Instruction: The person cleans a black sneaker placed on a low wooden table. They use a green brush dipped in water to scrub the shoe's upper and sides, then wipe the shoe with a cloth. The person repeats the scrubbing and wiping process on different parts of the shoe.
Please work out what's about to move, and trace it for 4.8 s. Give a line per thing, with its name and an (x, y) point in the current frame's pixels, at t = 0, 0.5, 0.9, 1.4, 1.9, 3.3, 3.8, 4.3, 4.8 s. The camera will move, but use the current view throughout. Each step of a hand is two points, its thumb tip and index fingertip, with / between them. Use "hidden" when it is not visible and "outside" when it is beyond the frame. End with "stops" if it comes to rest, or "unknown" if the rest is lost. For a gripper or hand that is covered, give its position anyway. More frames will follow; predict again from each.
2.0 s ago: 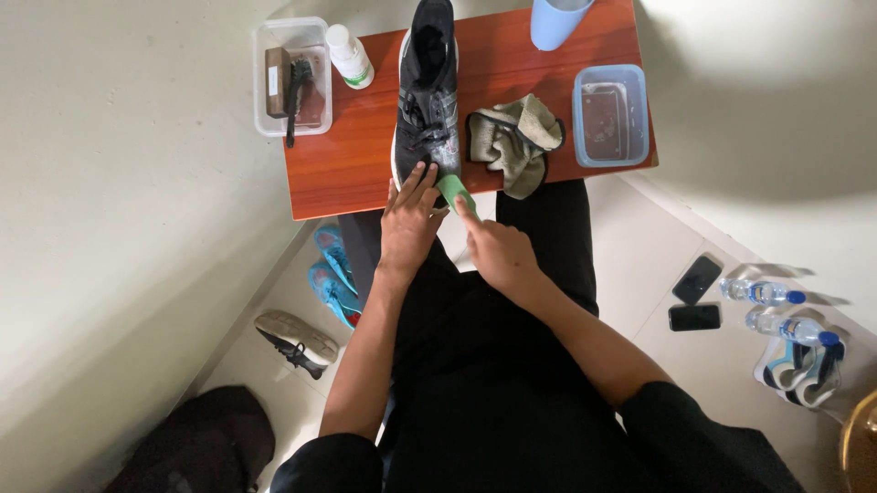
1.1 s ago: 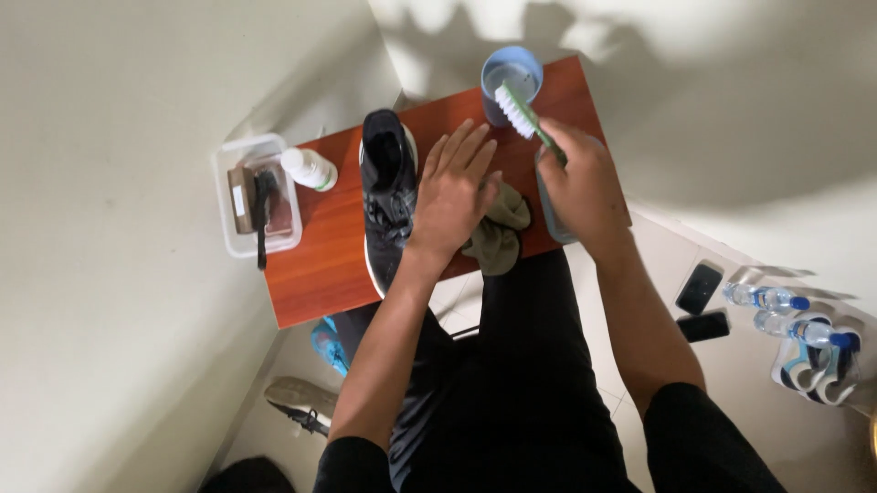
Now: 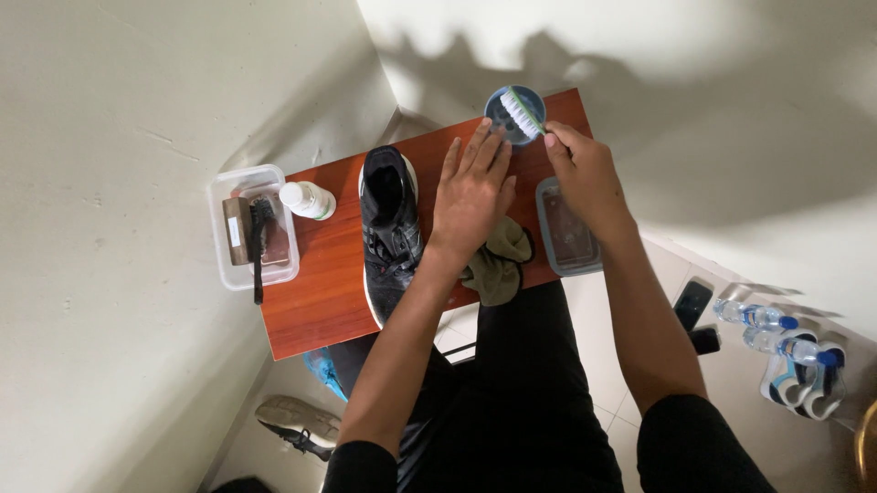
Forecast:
green scrub brush: (526, 116) (556, 156) (591, 251) (568, 238) (597, 220) (447, 320) (426, 326) (416, 304) (425, 323)
left hand: (511, 178)/(509, 145) (539, 221)/(539, 207) (554, 264)/(556, 276) (560, 265)/(556, 281) (570, 266)/(562, 281) (417, 345)/(399, 312) (423, 352)/(399, 316) (428, 349)/(403, 320) (429, 346)/(396, 319)
right hand: (547, 132)/(546, 123) (574, 170)/(569, 160) (605, 262)/(609, 271) (586, 244)/(588, 254) (613, 256)/(609, 240) (480, 353)/(460, 329) (448, 356)/(426, 336) (441, 335)/(414, 310) (452, 353)/(427, 329)

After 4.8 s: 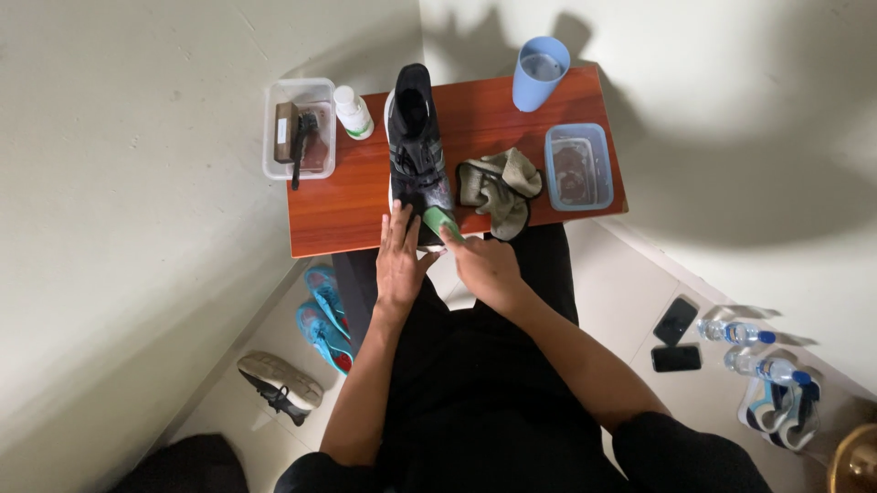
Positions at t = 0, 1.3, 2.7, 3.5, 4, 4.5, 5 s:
green scrub brush: (443, 225) (451, 246) (454, 243) (446, 231) (446, 175) (456, 228) (454, 232)
right hand: (464, 254)/(443, 233) (474, 278)/(453, 251) (456, 269)/(460, 245) (467, 264)/(446, 235) (453, 204)/(448, 174) (465, 245)/(462, 226) (458, 248)/(461, 231)

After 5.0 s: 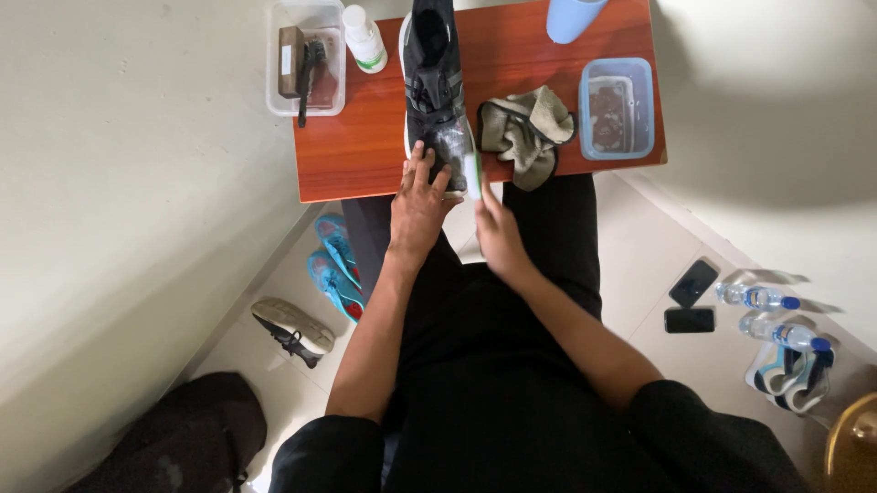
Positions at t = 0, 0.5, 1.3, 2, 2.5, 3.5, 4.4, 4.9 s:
green scrub brush: (474, 178) (463, 161) (458, 166) (462, 148) (476, 135) (475, 131) (600, 132) (621, 120)
left hand: (461, 200)/(447, 167) (459, 204)/(446, 170) (463, 203)/(446, 178) (466, 199)/(450, 170) (466, 199)/(449, 176) (464, 201)/(449, 178) (539, 184)/(541, 151) (565, 153)/(578, 133)
right hand: (479, 196)/(482, 178) (477, 203)/(463, 167) (472, 207)/(459, 172) (475, 188)/(460, 156) (483, 153)/(485, 130) (481, 150)/(480, 130) (604, 160)/(618, 136) (623, 147)/(633, 133)

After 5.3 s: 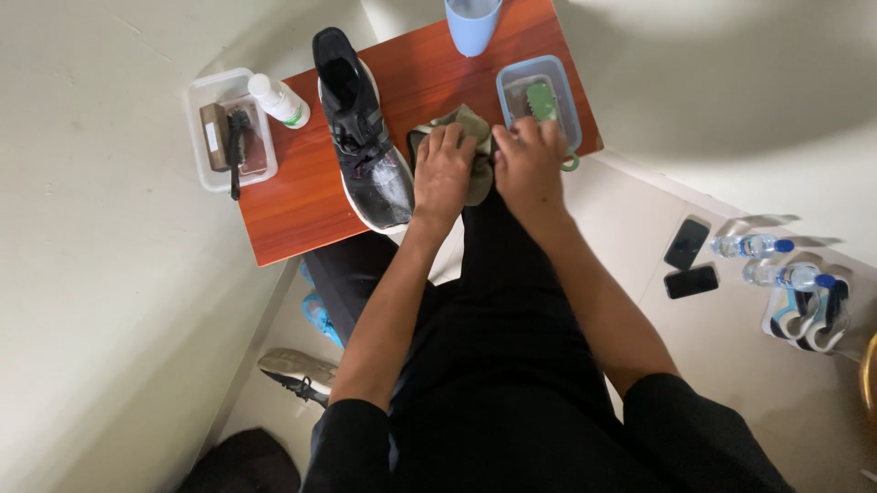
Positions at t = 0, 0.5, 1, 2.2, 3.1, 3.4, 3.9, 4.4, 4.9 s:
olive cleaning cloth: (459, 148) (423, 155) (386, 194) (374, 176) (370, 176) (367, 180) (363, 185) (354, 186) (345, 185)
black sneaker with white sole: (360, 134) (360, 134) (360, 134) (352, 117) (347, 117) (351, 118) (353, 117) (347, 119) (348, 126)
left hand: (463, 157)/(469, 146) (407, 160)/(410, 155) (332, 184)/(341, 182) (404, 218)/(381, 183) (404, 227)/(364, 186) (405, 227)/(370, 189) (404, 230)/(373, 191) (412, 234)/(374, 192) (410, 228)/(343, 194)
right hand: (499, 156)/(497, 135) (443, 157)/(437, 145) (414, 178)/(417, 173) (390, 209)/(380, 178) (372, 170)/(401, 148) (382, 178)/(409, 181) (383, 204)/(415, 210) (377, 172)/(399, 170) (400, 144)/(418, 145)

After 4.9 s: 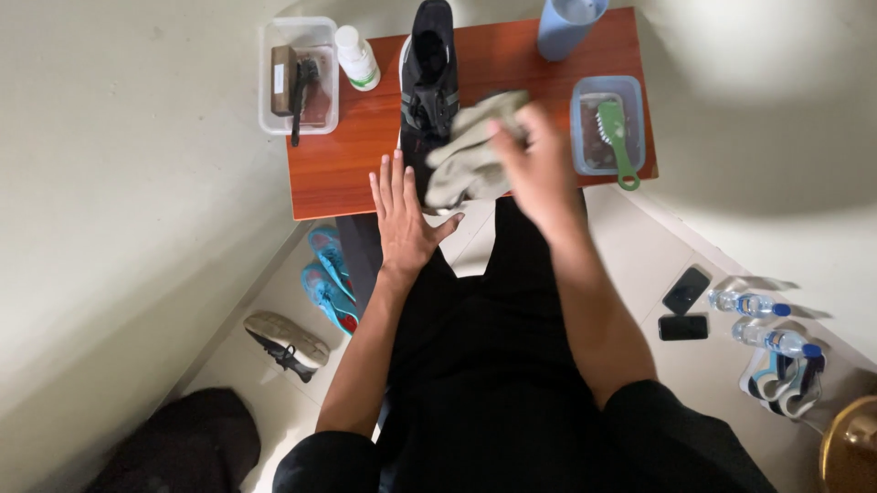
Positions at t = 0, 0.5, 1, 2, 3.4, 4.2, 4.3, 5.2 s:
green scrub brush: (617, 138) (617, 138) (615, 129) (614, 134) (514, 106) (528, 97) (515, 95) (467, 137)
olive cleaning cloth: (474, 151) (519, 116) (533, 104) stops
black sneaker with white sole: (429, 101) (434, 108) (437, 111) (442, 108) (456, 120) (454, 134) (453, 133) (439, 156)
left hand: (464, 215)/(412, 167) (450, 192)/(424, 157) (429, 106)/(428, 81) (465, 65)/(447, 68) (446, 94)/(432, 96) (435, 103)/(430, 124) (440, 109)/(432, 129) (420, 156)/(416, 154)
right hand: (496, 128)/(509, 134) (520, 101)/(536, 110) (609, 144)/(626, 130) (633, 148)/(627, 155) (519, 142)/(530, 111) (532, 140)/(545, 106) (523, 138)/(532, 103) (481, 170)/(477, 139)

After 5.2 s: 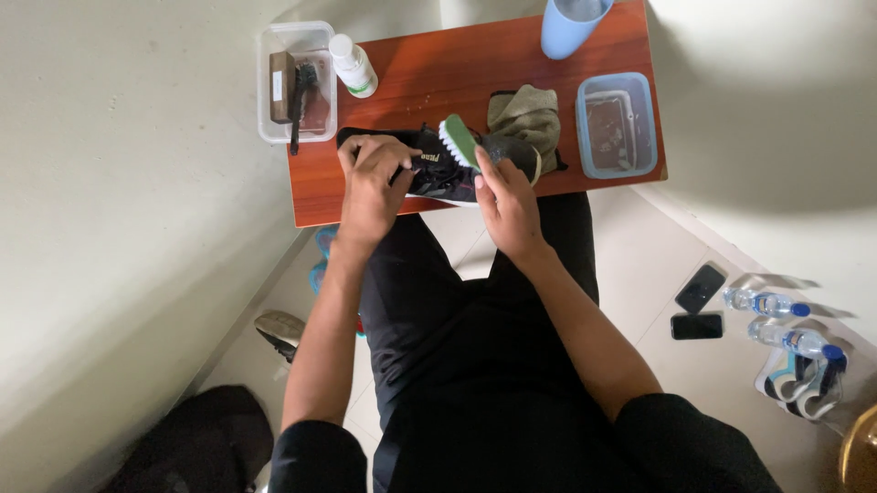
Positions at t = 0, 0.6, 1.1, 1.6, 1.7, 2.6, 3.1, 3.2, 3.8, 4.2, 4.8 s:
green scrub brush: (465, 147) (456, 175) (479, 180) (442, 161) (469, 168) (514, 134) outside outside outside (541, 59) (426, 154)
left hand: (416, 168)/(411, 167) (425, 189)/(424, 172) (418, 191)/(419, 177) (444, 196)/(419, 170) (443, 196)/(419, 171) (471, 181)/(441, 151) (596, 55)/(589, 12) (596, 50)/(589, 5) (590, 60)/(582, 12) (512, 154)/(502, 123) (449, 206)/(433, 175)
right hand: (479, 180)/(475, 148) (473, 212)/(459, 183) (509, 206)/(481, 184) (484, 175)/(450, 163) (507, 180)/(470, 168) (533, 164)/(533, 139) outside/(624, 5) outside/(606, 14) outside (574, 88)/(559, 62) (466, 170)/(425, 155)

